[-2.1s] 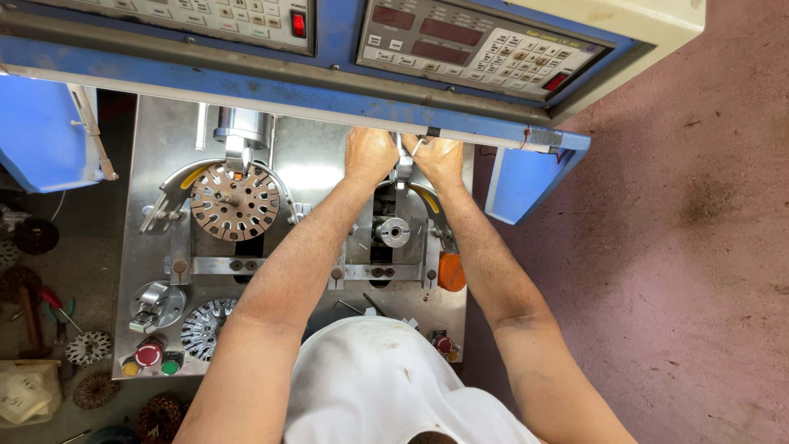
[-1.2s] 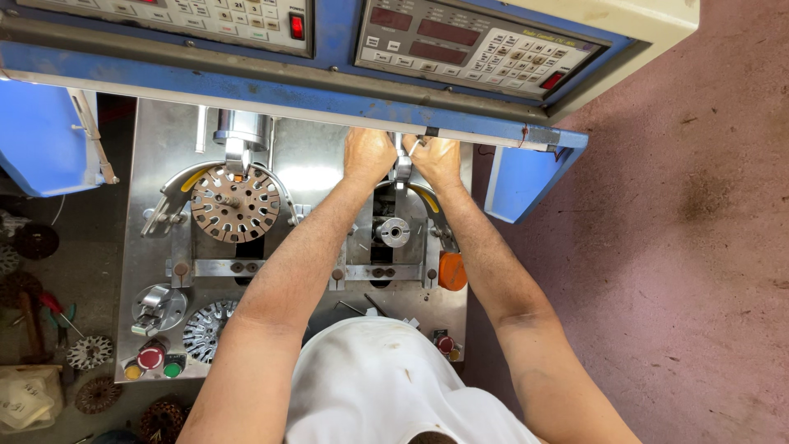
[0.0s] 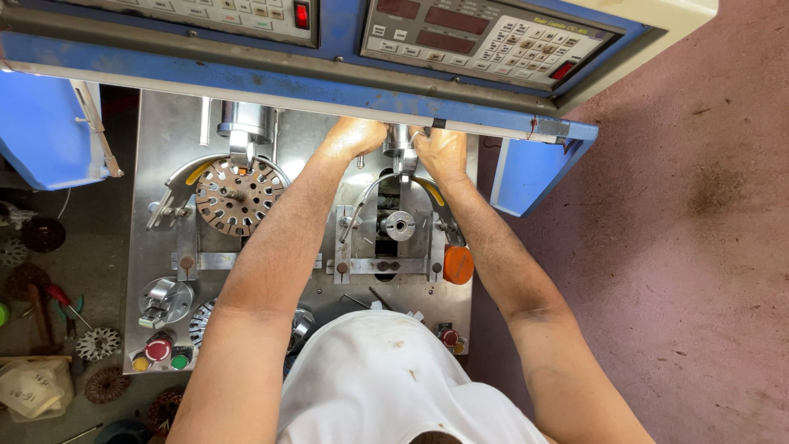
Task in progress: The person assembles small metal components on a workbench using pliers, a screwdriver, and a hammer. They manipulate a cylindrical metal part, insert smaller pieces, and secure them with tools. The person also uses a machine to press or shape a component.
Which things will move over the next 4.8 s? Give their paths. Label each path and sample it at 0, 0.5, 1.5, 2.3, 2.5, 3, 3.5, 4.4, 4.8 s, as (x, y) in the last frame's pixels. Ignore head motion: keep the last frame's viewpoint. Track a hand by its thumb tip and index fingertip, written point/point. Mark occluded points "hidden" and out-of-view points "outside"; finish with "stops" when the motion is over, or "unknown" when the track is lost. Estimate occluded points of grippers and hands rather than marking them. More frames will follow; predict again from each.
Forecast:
round steel clamp head: (404, 158) (404, 158) (405, 152) (448, 187) (448, 187) (409, 160) (401, 146) (415, 207) (383, 306)
steel cylinder hub: (399, 134) (399, 134) (408, 131) (411, 130) (411, 129) (413, 128) (409, 129) (423, 171) (382, 287)
silver hex key: (415, 136) (416, 136) (441, 159) (445, 310) (461, 301) hidden hidden (426, 235) (412, 324)
left hand: (384, 118)/(390, 114) (381, 118)/(388, 115) (394, 132)/(403, 121) (409, 223)/(414, 213) (409, 218)/(414, 205) (418, 134)/(396, 123) (418, 121)/(397, 119) (443, 159)/(420, 148) (364, 261)/(393, 277)
right hand: (408, 118)/(419, 113) (413, 121)/(420, 113) (423, 158)/(427, 151) (436, 312)/(441, 295) (444, 302)/(448, 289) (403, 184)/(400, 197) (400, 164)/(392, 176) (395, 235)/(423, 218) (378, 316)/(402, 304)

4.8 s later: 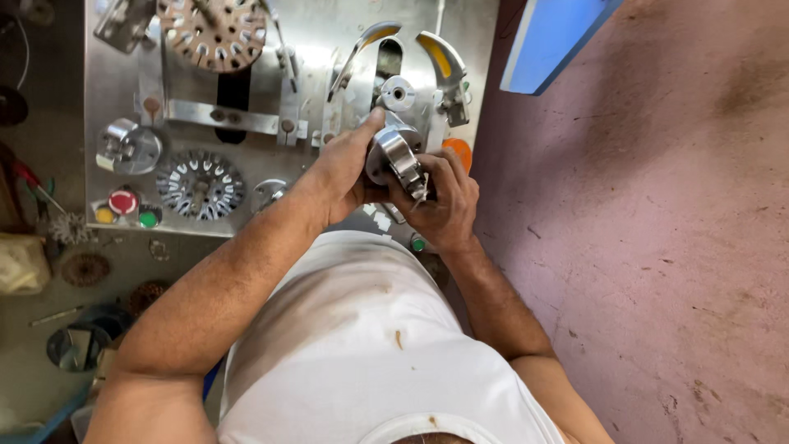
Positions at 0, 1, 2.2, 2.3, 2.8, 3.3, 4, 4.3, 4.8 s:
round steel clamp head: (397, 155) (339, 240) (338, 231) (337, 230) (338, 231) (338, 240) (349, 241) stops
silver hex key: (425, 185) (384, 229) (356, 254) (355, 253) (358, 217) (372, 224) (367, 236) (365, 237) (369, 246)
left hand: (376, 116)/(405, 143) (342, 268)/(327, 213) (347, 243)/(335, 198) (348, 242)/(335, 200) (354, 249)/(340, 205) (351, 253)/(349, 217) (353, 242)/(354, 221) (352, 246)/(354, 224) (352, 251)/(355, 225)
right hand: (389, 179)/(416, 162) (375, 243)/(378, 223) (352, 239)/(354, 225) (352, 240)/(354, 225) (367, 231)/(355, 223) (364, 237)/(366, 230) (355, 242)/(361, 227) stops

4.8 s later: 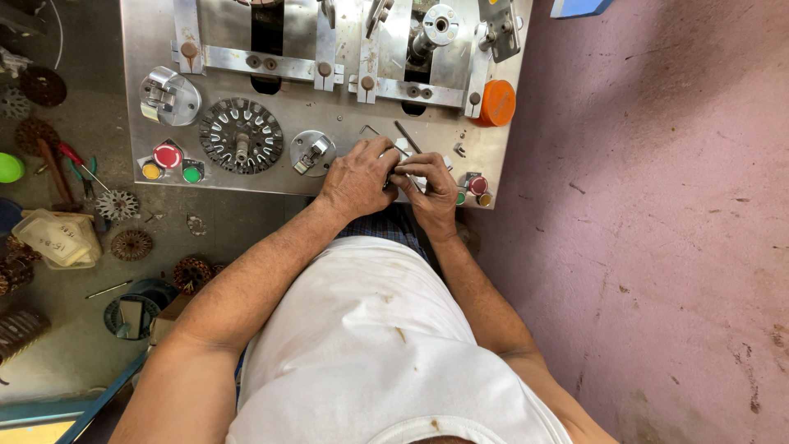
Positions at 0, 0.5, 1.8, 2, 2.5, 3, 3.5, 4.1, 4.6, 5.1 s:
silver hex key: (412, 179) (432, 166) (429, 174) (436, 176) (471, 179) (493, 164) (433, 192) (404, 193) (404, 189) (414, 191)
left hand: (391, 190)/(394, 161) (392, 182)/(393, 164) (402, 172)/(394, 169) (407, 175)/(397, 171) (426, 179)/(422, 171) (379, 197)/(400, 170) (401, 208)/(398, 161) (393, 202)/(397, 161) stops
right hand: (395, 178)/(401, 164) (413, 173)/(417, 154) (426, 179)/(423, 166) (429, 181)/(427, 169) (459, 178)/(462, 173) (483, 169)/(497, 160) (436, 200)/(436, 189) (401, 201)/(402, 188) (407, 195)/(401, 187) (413, 193)/(414, 182)

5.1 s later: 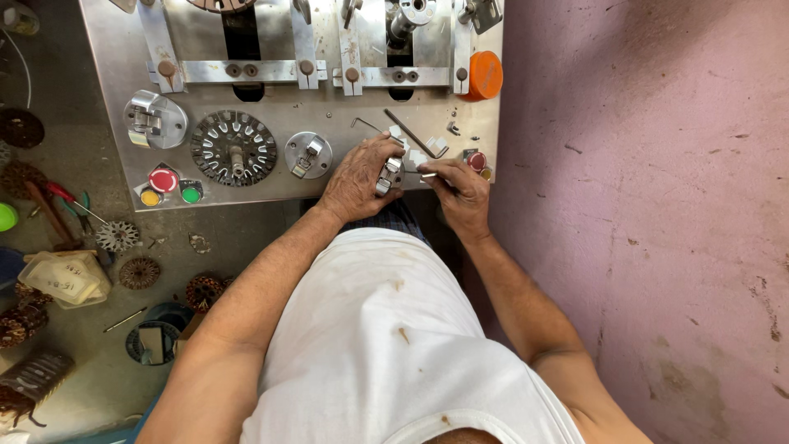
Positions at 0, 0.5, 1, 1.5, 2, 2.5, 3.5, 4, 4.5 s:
round steel clamp head: (388, 174) (389, 175) (392, 176) (391, 175) (391, 174) (391, 174) (399, 166) (427, 179) (410, 170)
steel cylinder hub: hidden hidden hidden hidden hidden hidden hidden (449, 182) (410, 152)
silver hex key: (422, 175) (417, 180) (426, 173) (418, 173) (421, 180) (423, 164) (435, 131) hidden hidden
left hand: (401, 196)/(400, 151) (405, 194)/(402, 150) (405, 194)/(403, 152) (405, 194)/(403, 151) (407, 194)/(403, 150) (405, 195)/(402, 152) (404, 185)/(407, 139) (418, 178)/(420, 137) (377, 135)/(405, 138)
right hand: (421, 177)/(420, 166) (403, 182)/(410, 174) (405, 181)/(408, 167) (406, 179)/(409, 164) (406, 181)/(411, 165) (409, 178)/(414, 165) (432, 136)/(435, 124) (405, 217)/(437, 136) (406, 212)/(413, 128)

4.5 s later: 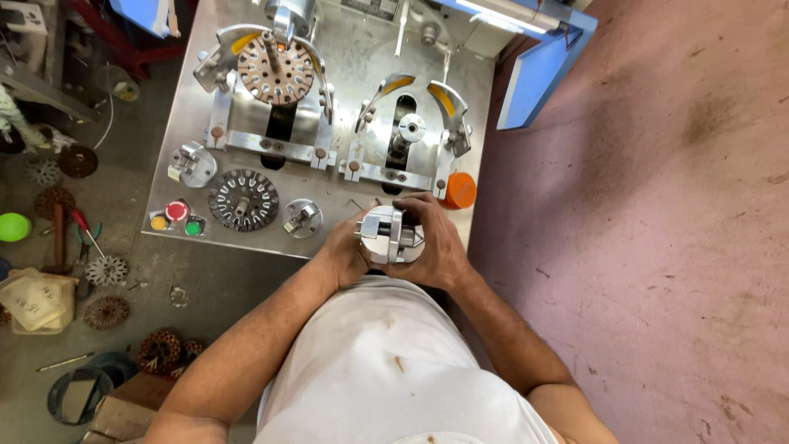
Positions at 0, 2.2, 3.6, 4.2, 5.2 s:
round steel clamp head: (390, 234) outside hidden hidden hidden
steel cylinder hub: (392, 218) (299, 183) (299, 183) (299, 183) hidden
round steel plate with clamp: (302, 218) (301, 216) (347, 226) (350, 224) (365, 218)
left hand: (371, 205)/(393, 213) (275, 225)/(286, 230) (333, 233)/(331, 234) (336, 230)/(328, 232) (366, 257)/(352, 222)
right hand: (378, 264)/(397, 198) (364, 5)/outside (365, 220)/(345, 210) (365, 214)/(348, 207) (372, 268)/(378, 258)

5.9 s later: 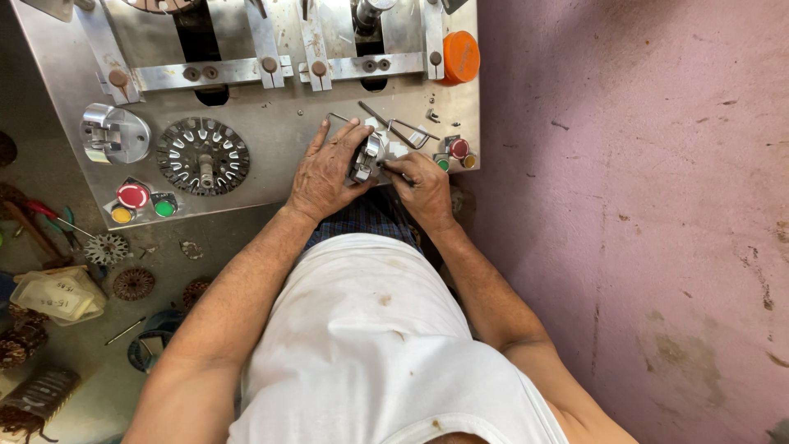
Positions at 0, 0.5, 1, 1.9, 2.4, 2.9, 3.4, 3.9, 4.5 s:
silver hex key: (412, 128) (412, 128) (412, 128) (396, 126) (428, 112) (403, 165) (393, 167) stops
left hand: (376, 184)/(370, 129) (377, 184)/(366, 127) (374, 183)/(363, 128) (376, 185)/(352, 128) stops
right hand: (387, 173)/(387, 164) (390, 163)/(387, 153) (395, 163)/(398, 151) (407, 127)/(413, 126) (424, 128)/(438, 99) (393, 166)/(396, 153) (378, 173)/(385, 165) stops

